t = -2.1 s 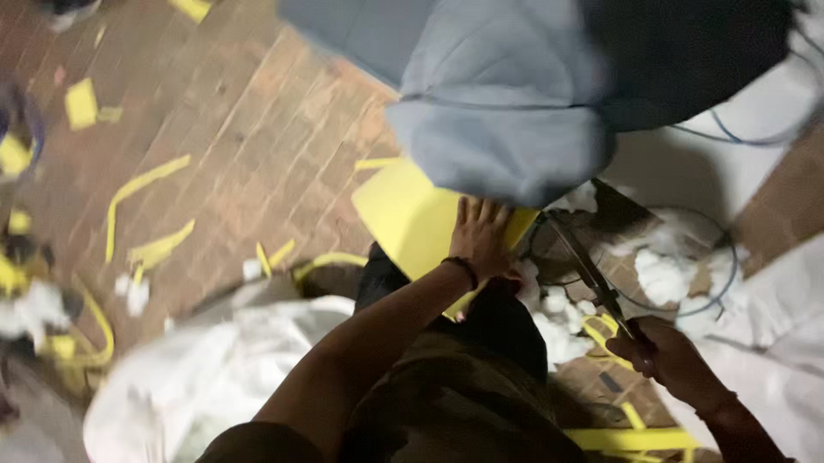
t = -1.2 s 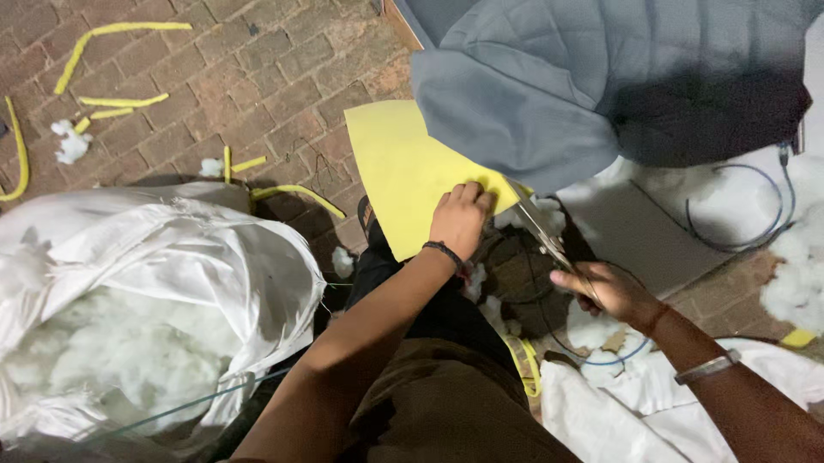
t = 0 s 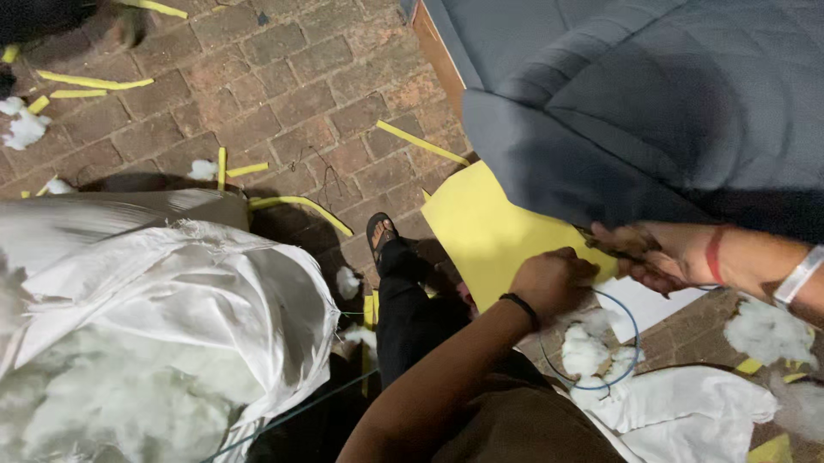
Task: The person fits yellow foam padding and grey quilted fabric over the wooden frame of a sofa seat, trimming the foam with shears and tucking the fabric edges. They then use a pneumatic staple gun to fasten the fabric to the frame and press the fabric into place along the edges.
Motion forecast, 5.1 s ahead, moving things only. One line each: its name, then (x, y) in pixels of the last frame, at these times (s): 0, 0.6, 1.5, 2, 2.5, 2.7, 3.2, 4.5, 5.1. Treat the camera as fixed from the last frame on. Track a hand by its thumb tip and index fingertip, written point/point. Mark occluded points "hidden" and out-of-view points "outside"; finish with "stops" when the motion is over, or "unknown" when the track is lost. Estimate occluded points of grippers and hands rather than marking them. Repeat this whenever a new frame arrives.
large metal shears: (605, 244) (598, 236) (575, 202) (565, 192) (565, 177) (550, 183) (524, 177) (492, 129) outside
yellow foam sheet: (500, 234) (512, 237) (535, 244) (534, 245) (542, 247) (540, 247) (541, 246) (232, 110) (313, 18)
left hand: (581, 288)/(594, 270) (577, 291)/(592, 279) (470, 242)/(460, 241) (474, 240)/(462, 238) (478, 242)/(466, 241) (475, 241)/(462, 240) (475, 244)/(463, 242) (245, 152)/(232, 125) (313, 54)/(300, 15)
right hand: (603, 232)/(625, 256) (585, 226)/(611, 245) (561, 197)/(599, 207) (541, 190)/(570, 201) (530, 183)/(558, 189) (531, 171)/(560, 192) (504, 167)/(531, 183) (494, 145)/(510, 165) (534, 16)/(530, 33)

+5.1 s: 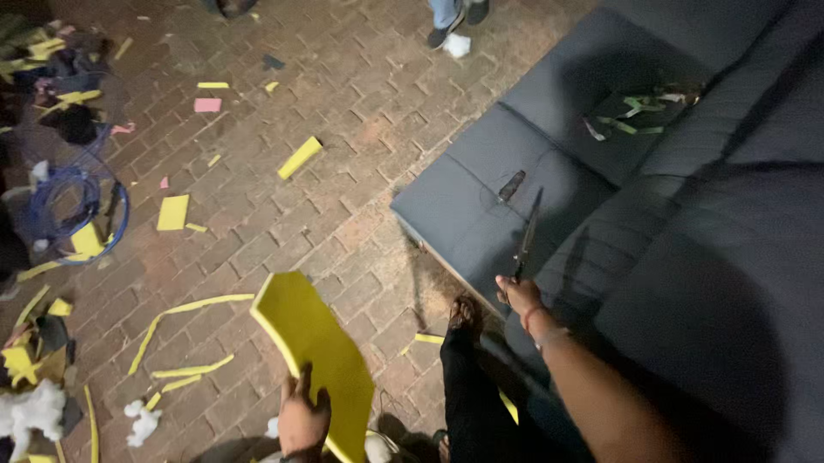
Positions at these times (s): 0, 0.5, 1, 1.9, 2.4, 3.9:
large metal shears: (525, 244) (527, 226) (506, 229) stops
yellow foam sheet: (319, 354) hidden hidden (383, 332) stops
right hand: (497, 276)/(498, 289) (508, 229)/(507, 234) (527, 255)/(518, 256) outside outside outside

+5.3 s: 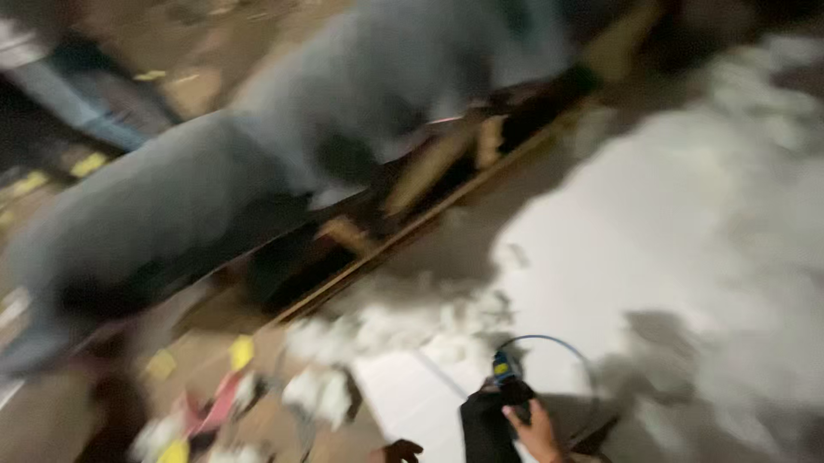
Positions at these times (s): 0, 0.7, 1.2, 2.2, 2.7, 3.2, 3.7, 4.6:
blue pneumatic staple gun: (510, 383) (232, 450) (152, 395) (134, 348) (173, 340) (183, 357) (166, 366) (126, 372)
grey quilted fabric cover: (142, 219) (142, 219) (142, 219) (154, 256) (156, 263) (156, 263) (156, 263) (144, 272)
left hand: (415, 449)/(417, 441) outside outside (105, 286)/(118, 287) (120, 360)/(128, 325) (127, 357)/(135, 322) (123, 376)/(141, 345) (119, 335)/(127, 303)
right hand: (496, 395)/(514, 375) outside/(263, 462) (137, 426)/(157, 407) (90, 368)/(94, 369) (126, 353)/(129, 356) (139, 369)/(140, 377) (117, 378)/(128, 373) (73, 386)/(79, 392)

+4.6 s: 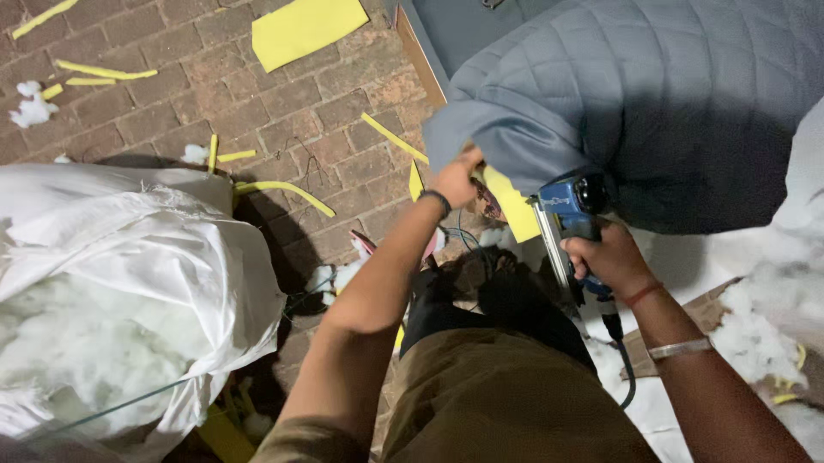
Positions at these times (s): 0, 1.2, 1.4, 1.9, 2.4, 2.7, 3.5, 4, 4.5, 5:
blue pneumatic staple gun: (572, 229) (434, 99) (421, 68) (376, 1) (406, 42) (503, 84) (459, 146) (477, 132) (476, 133) (464, 131)
grey quilted fabric cover: (599, 116) (565, 47) (565, 47) (565, 47) (565, 47) (565, 47) (547, 56) (538, 59) stops
left hand: (483, 181)/(495, 145) (403, 148)/(387, 99) (371, 105)/(349, 30) (303, 41)/(310, 4) (335, 64)/(376, 87) (400, 149)/(410, 158) (482, 35)/(468, 49) (467, 188)/(464, 168) (467, 193)/(464, 168) (434, 214)/(437, 212)
right hand: (563, 240)/(570, 247) (442, 97)/(421, 99) (430, 91)/(409, 76) (428, 54)/(404, 74) (419, 48)/(395, 50) (484, 100)/(489, 108) (452, 148)/(461, 152) (469, 141)/(476, 141) (465, 137)/(469, 137) (454, 136)/(459, 140)

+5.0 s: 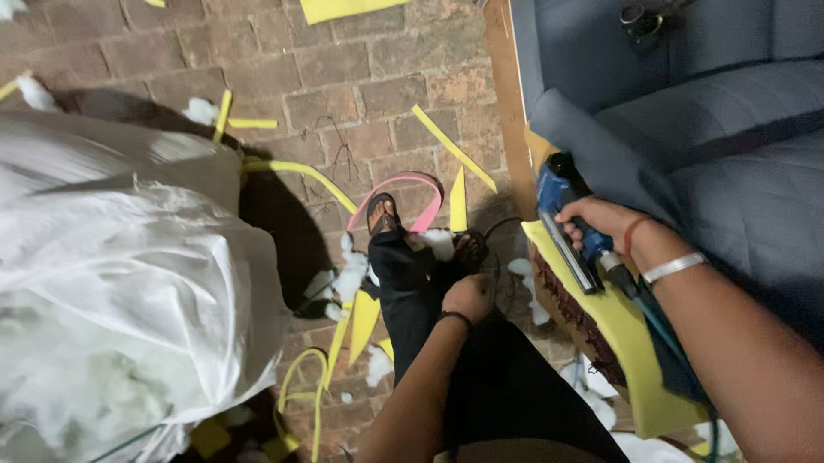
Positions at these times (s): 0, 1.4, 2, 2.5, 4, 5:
blue pneumatic staple gun: (569, 216) outside outside (683, 405) (636, 416) (669, 418)
grey quilted fabric cover: (715, 186) (683, 286) (775, 278) (743, 256) stops
left hand: (494, 286)/(494, 279) (531, 290)/(537, 285) (662, 316)/(662, 295) (628, 369)/(631, 309) (599, 388)/(634, 355) (566, 409)/(577, 368)
right hand: (553, 216)/(561, 225) outside outside (657, 425)/(666, 424) outside/(637, 436) outside

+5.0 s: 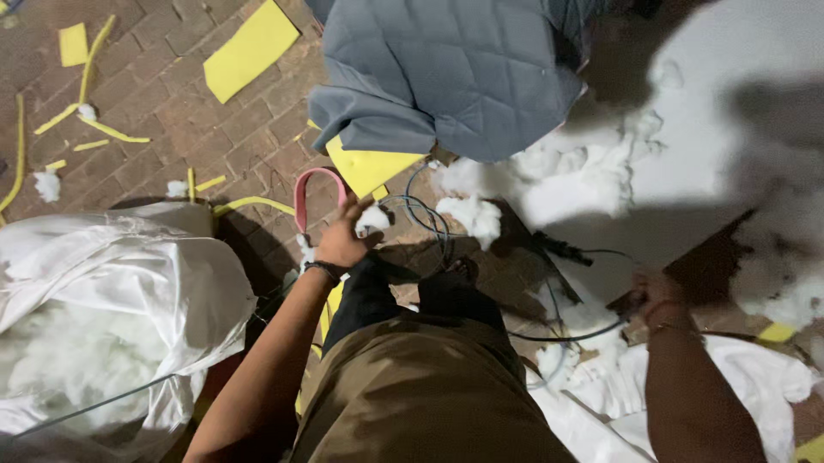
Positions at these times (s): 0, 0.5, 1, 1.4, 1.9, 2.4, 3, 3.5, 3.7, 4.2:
large metal shears: outside outside outside outside outside (372, 17) (286, 83) (364, 121) (445, 72) (488, 66)
grey quilted fabric cover: (444, 77) (444, 77) (444, 77) (444, 77) (444, 77) (444, 77) (444, 77) (444, 77) (444, 77) (446, 3)
left hand: (377, 237)/(370, 202) (353, 214)/(350, 201) (310, 134)/(313, 134) (339, 34)/(340, 33) outside (368, 44)/(373, 53) (347, 147)/(335, 131) (384, 174)/(375, 137) (384, 200)/(381, 191) (440, 113)/(458, 133)
right hand: (634, 262)/(637, 271) (520, 178)/(514, 169) outside outside outside outside (365, 147)/(349, 144) (407, 162)/(406, 166) (469, 136)/(470, 136) (536, 93)/(566, 88)

